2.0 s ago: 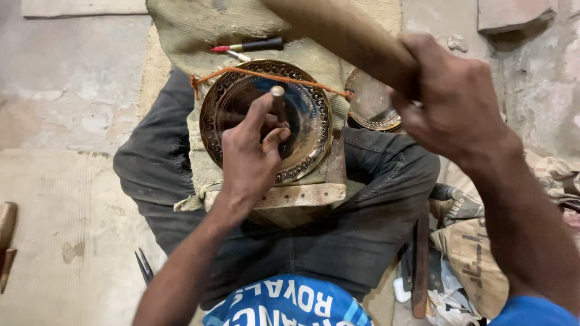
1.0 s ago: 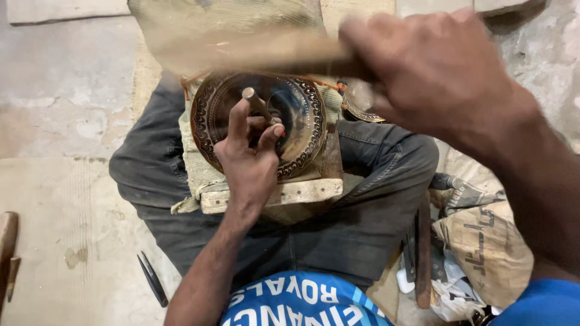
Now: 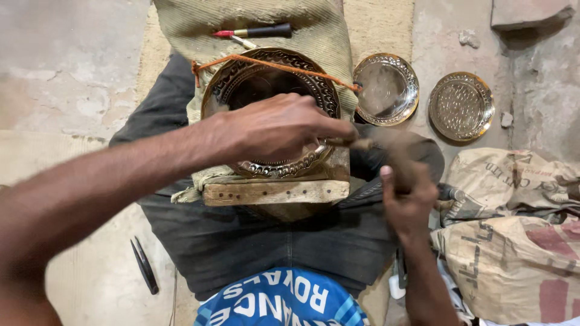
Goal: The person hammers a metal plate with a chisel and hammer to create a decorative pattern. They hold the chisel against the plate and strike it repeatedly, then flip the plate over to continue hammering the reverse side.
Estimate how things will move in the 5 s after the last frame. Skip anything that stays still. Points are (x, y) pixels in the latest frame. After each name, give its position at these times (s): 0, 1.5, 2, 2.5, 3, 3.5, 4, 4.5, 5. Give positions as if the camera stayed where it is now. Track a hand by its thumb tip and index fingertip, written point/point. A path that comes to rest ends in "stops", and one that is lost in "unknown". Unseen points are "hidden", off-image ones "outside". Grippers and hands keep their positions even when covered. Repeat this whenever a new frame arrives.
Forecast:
flat wooden mallet stick: (399, 161) (356, 79) (405, 102) (303, 79) (273, 63) (308, 64) (363, 118) (401, 202) (389, 179)
metal chisel: (343, 143) (283, 105) (302, 118) (251, 122) (255, 121) (273, 112) (305, 124) (327, 162) (324, 115)
left hand: (307, 132)/(347, 137) (284, 133)/(289, 99) (282, 137)/(305, 103) (267, 135)/(252, 107) (275, 135)/(249, 105) (268, 135)/(271, 93) (278, 135)/(318, 106) (305, 157)/(339, 162) (302, 123)/(347, 107)
right hand: (388, 170)/(415, 157) (352, 139)/(372, 117) (393, 118)/(406, 100) (372, 72)/(375, 52) (363, 49)/(357, 30) (390, 84)/(382, 61) (394, 153)/(407, 134) (361, 207)/(386, 196) (361, 198)/(388, 188)

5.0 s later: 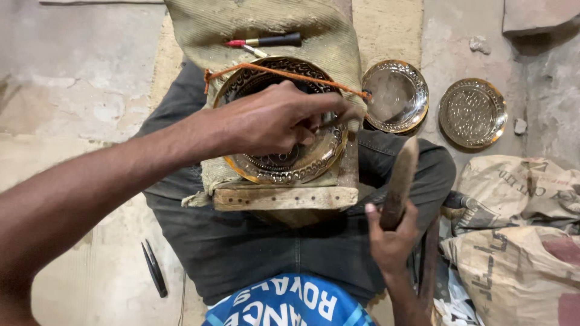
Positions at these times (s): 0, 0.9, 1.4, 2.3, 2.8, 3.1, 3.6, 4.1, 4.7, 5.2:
flat wooden mallet stick: (399, 186) (441, 107) (310, 85) (367, 69) (345, 122) (352, 81) (354, 63) (391, 124) (379, 115) (434, 76)
metal chisel: (333, 121) (321, 120) (284, 114) (292, 114) (261, 101) (259, 113) (261, 120) (319, 113) (332, 124) (310, 113)
left hand: (311, 129)/(357, 114) (287, 128)/(335, 109) (270, 130)/(285, 92) (270, 134)/(292, 96) (270, 126)/(271, 91) (271, 137)/(262, 99) (282, 145)/(267, 109) (297, 126)/(331, 97) (300, 132)/(341, 113) (279, 130)/(320, 103)
right hand: (370, 205)/(397, 194) (401, 156)/(415, 136) (394, 96)/(379, 77) (387, 113)/(390, 95) (349, 163)/(363, 145) (349, 132)/(369, 119) (350, 117)/(369, 108) (376, 160)/(398, 137) (387, 150)/(413, 122) (395, 131)/(412, 104)

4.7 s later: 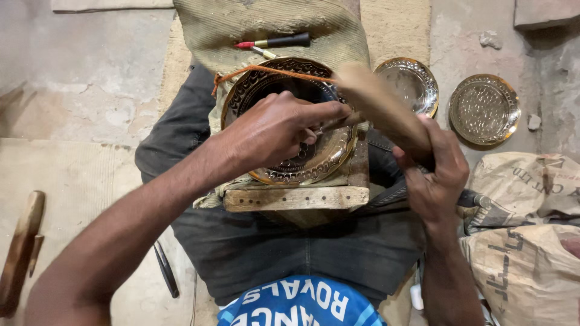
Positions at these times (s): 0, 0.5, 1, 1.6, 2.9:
flat wooden mallet stick: (388, 113) (444, 73) (300, 90) (389, 43) (503, 185)
metal chisel: (341, 123) (319, 112) (267, 125) (298, 110) (192, 108)
left hand: (308, 132)/(350, 112) (287, 130)/(328, 103) (288, 137)/(261, 105) (297, 129)/(294, 87) (215, 114)/(197, 94)
right hand: (396, 149)/(423, 120) (405, 130)/(422, 101) (378, 83)/(368, 58) (406, 80)/(407, 58) (469, 205)/(479, 212)

